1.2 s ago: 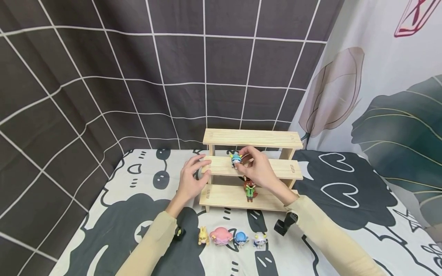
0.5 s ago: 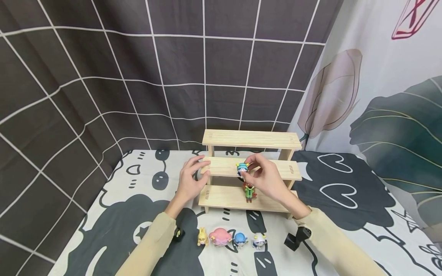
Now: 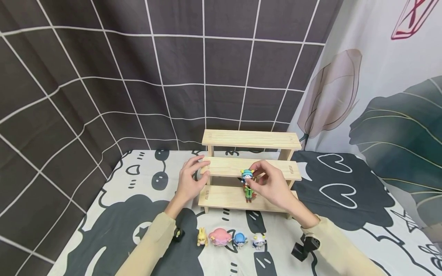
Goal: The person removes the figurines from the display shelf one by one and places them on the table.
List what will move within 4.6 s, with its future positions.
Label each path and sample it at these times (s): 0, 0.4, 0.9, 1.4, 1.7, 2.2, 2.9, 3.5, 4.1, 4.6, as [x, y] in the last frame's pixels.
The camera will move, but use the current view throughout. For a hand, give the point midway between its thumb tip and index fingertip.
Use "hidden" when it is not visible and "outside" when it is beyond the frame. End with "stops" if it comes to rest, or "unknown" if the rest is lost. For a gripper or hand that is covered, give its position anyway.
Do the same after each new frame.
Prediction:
blue and teal figurine with yellow horns: [247, 176] [251, 182] [257, 187] [266, 196] [270, 201] [274, 209] [277, 220] [278, 230] [277, 234] [277, 236]
right hand: [251, 178] [255, 183] [262, 190] [270, 198] [274, 203] [279, 212] [281, 222] [280, 231] [280, 238] [279, 240]

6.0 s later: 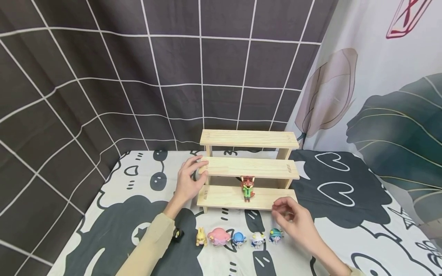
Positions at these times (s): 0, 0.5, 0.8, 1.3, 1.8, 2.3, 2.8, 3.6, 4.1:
fox figurine in green shirt: [247, 189] [247, 189] [247, 189] [247, 189] [247, 189] [247, 189] [247, 189] [250, 190] [256, 193]
right hand: [276, 211] [270, 200] [266, 195] [259, 189] [256, 188] [254, 189] [253, 188] [256, 190] [262, 193]

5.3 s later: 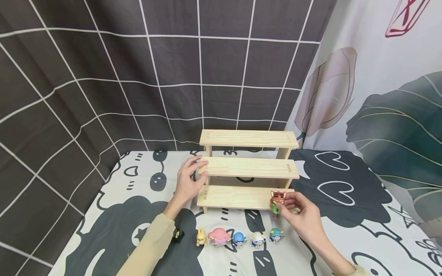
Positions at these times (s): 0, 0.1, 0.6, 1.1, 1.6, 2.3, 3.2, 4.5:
fox figurine in green shirt: [277, 203] [278, 204] [283, 209] [288, 214] [291, 222] [290, 227] [290, 231] [289, 232]
right hand: [284, 204] [285, 204] [290, 210] [295, 214] [298, 221] [298, 226] [298, 230] [296, 231]

